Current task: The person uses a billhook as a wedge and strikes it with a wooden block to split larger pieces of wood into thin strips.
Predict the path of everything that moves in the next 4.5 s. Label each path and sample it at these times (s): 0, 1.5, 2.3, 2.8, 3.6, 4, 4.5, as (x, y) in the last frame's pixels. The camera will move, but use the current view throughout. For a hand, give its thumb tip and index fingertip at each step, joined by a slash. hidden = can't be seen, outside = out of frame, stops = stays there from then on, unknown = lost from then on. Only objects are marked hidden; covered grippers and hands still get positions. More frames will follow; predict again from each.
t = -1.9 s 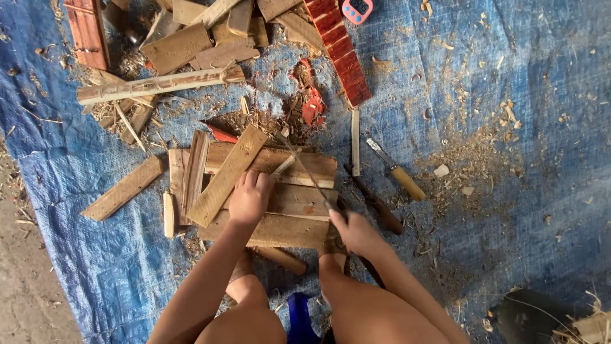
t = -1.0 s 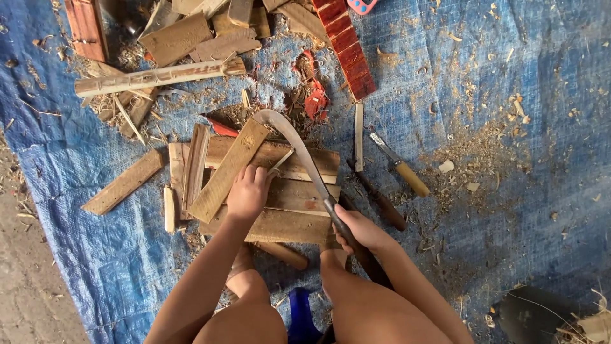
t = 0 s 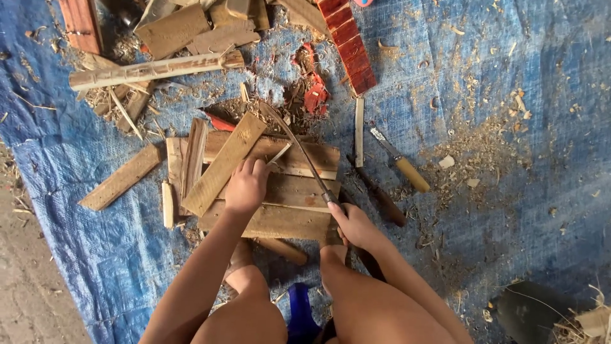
right hand: (331, 205)/(338, 215) (330, 204)/(341, 211) (330, 205)/(340, 218) (332, 208)/(346, 217) (335, 202)/(335, 234) (340, 206)/(340, 213) (326, 204)/(337, 215)

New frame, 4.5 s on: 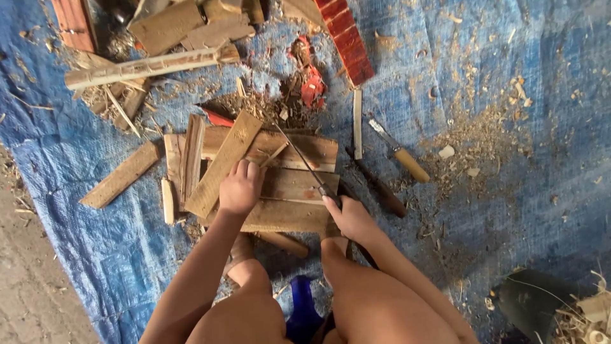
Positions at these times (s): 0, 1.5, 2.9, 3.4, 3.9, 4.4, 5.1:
curved billhook with dark handle: (321, 186) (325, 185) (323, 188) (321, 186) (315, 185) (299, 213) (293, 200)
thin pale wood strip: (275, 154) (159, 190) (160, 185) stops
flat tan wooden plank: (224, 162) (224, 162) (224, 162) (219, 163) (210, 167) (205, 185) (212, 186)
left hand: (264, 168)/(252, 175) (165, 209)/(168, 211) (173, 197)/(169, 192) (205, 201)/(189, 198) (195, 203)/(184, 200) (189, 199)/(174, 211) (196, 212)/(182, 215)
right hand: (327, 198)/(338, 209) (332, 199)/(335, 219) (329, 201)/(332, 218) (327, 200)/(331, 217) (322, 202)/(332, 211) (315, 226)/(321, 229) (308, 215)/(316, 217)

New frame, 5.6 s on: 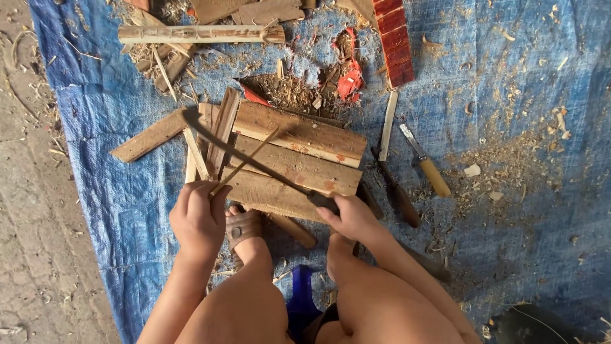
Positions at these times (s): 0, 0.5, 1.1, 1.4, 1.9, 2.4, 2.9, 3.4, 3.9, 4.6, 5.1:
curved billhook with dark handle: (308, 193) (313, 189) (310, 193) (311, 192) (333, 175) (355, 169) (347, 175) (335, 182) (320, 193) (326, 182) (337, 178)
flat tan wooden plank: (245, 161) (241, 160) (242, 162) (242, 163) (250, 164) (250, 158) (247, 154) (262, 156) (257, 153) (262, 153) (270, 154)
left hand: (228, 182)/(215, 186) (222, 182)/(210, 185) (227, 185)/(214, 187) (227, 188)/(214, 189) (222, 203)/(230, 197) (218, 197)/(232, 193) (254, 201)/(233, 179) (228, 183)/(217, 155) (234, 179)/(226, 169) (238, 184)/(234, 177) (240, 184)/(240, 178)
right hand: (320, 205)/(329, 209) (325, 205)/(333, 200) (322, 209)/(333, 211) (322, 206)/(336, 213) (344, 193)/(352, 190) (362, 183)/(367, 195) (355, 194)/(359, 200) (346, 200)/(352, 200) (333, 210)/(337, 209) (335, 201)/(343, 207) (347, 194)/(352, 198)

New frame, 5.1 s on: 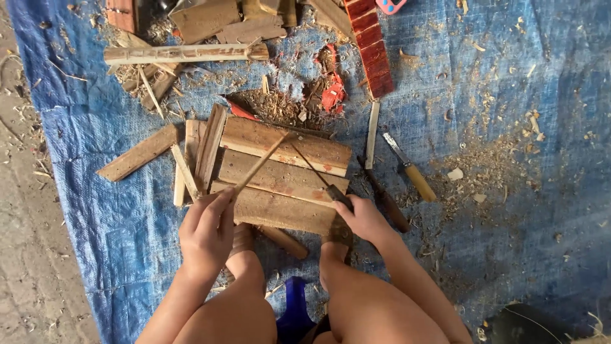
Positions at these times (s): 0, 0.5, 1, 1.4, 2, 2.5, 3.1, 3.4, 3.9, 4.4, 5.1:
curved billhook with dark handle: (327, 186) (323, 188) (323, 185) (325, 187) (317, 196) (320, 198) (318, 192) (317, 188) (313, 195) (312, 197) (306, 203)
flat tan wooden plank: (258, 166) (257, 164) (256, 163) (255, 166) (257, 168) (260, 167) (259, 169) (258, 165) (255, 165) (246, 164) (241, 164)
left hand: (230, 197)/(229, 191) (228, 197)/(228, 189) (228, 194)/(228, 188) (227, 197)/(228, 190) (225, 195)/(233, 190) (231, 196)/(240, 191) (234, 192)/(240, 188) (228, 191)/(236, 187) (228, 192)/(232, 186) (218, 190)/(214, 180) (215, 188)/(210, 180)
right hand: (338, 202)/(343, 205) (336, 204)/(339, 208) (335, 203)/(340, 209) (334, 204)/(337, 212) (329, 215)/(333, 216) (329, 216)/(339, 212) (329, 210)/(339, 209) (326, 208)/(334, 219) (324, 209)/(331, 223) (321, 216)/(331, 230) (320, 221)/(328, 213)

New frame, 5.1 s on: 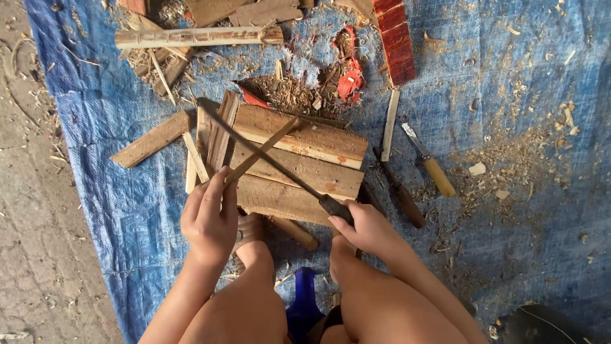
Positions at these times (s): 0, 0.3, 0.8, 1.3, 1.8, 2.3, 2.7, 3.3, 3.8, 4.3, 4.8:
curved billhook with dark handle: (320, 198) (335, 185) (332, 184) (332, 190) (338, 190) (332, 196) (334, 195) (327, 196) (333, 186) (324, 182) (329, 181)
flat tan wooden plank: (257, 156) (263, 157) (263, 155) (265, 159) (269, 161) (270, 160) (267, 164) (272, 162) (273, 164) (267, 160) (264, 160)
left hand: (230, 179)/(225, 171) (237, 183)/(234, 175) (233, 181)/(232, 173) (236, 184)/(240, 176) (245, 187)/(252, 180) (243, 187)/(250, 182) (244, 188)/(252, 183) (247, 189)/(254, 185) (252, 194)/(260, 190) (244, 186)/(245, 179) (239, 185)/(236, 180)
right hand: (333, 217)/(342, 209) (345, 205)/(351, 212) (341, 203)/(347, 214) (344, 208)/(349, 210) (348, 211)/(358, 209) (345, 214)/(354, 206) (345, 212)/(347, 209) (338, 213)/(346, 205) (341, 205)/(351, 211) (336, 201)/(343, 212) (338, 200)/(346, 210)

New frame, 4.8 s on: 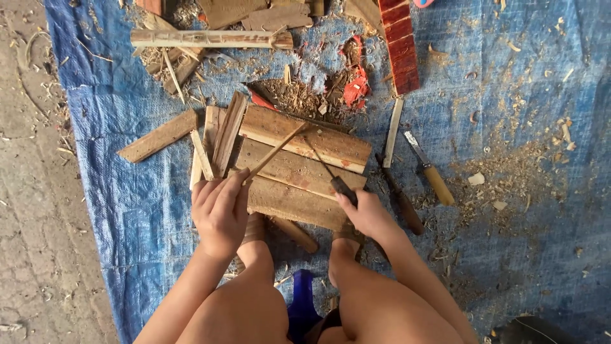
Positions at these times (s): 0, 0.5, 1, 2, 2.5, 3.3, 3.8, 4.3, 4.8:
curved billhook with dark handle: (334, 178) (339, 173) (341, 176) (378, 183) (375, 179) (391, 156) (378, 171) stops
flat tan wooden plank: (272, 154) (273, 157) (275, 154) (259, 164) (264, 178) (285, 165) stops
left hand: (248, 177)/(246, 172) (250, 180)/(252, 174) (247, 180)/(250, 173) (208, 169)/(210, 168) (213, 179)/(216, 179) (229, 193)/(229, 201) (215, 195)/(208, 196) (215, 193)/(213, 194) (236, 178)/(223, 172)
right hand: (343, 197)/(350, 208) (346, 192)/(353, 210) (345, 194)/(352, 214) (376, 198)/(376, 214) (377, 199)/(382, 206) (388, 181)/(402, 179) (375, 186)/(386, 182) stops

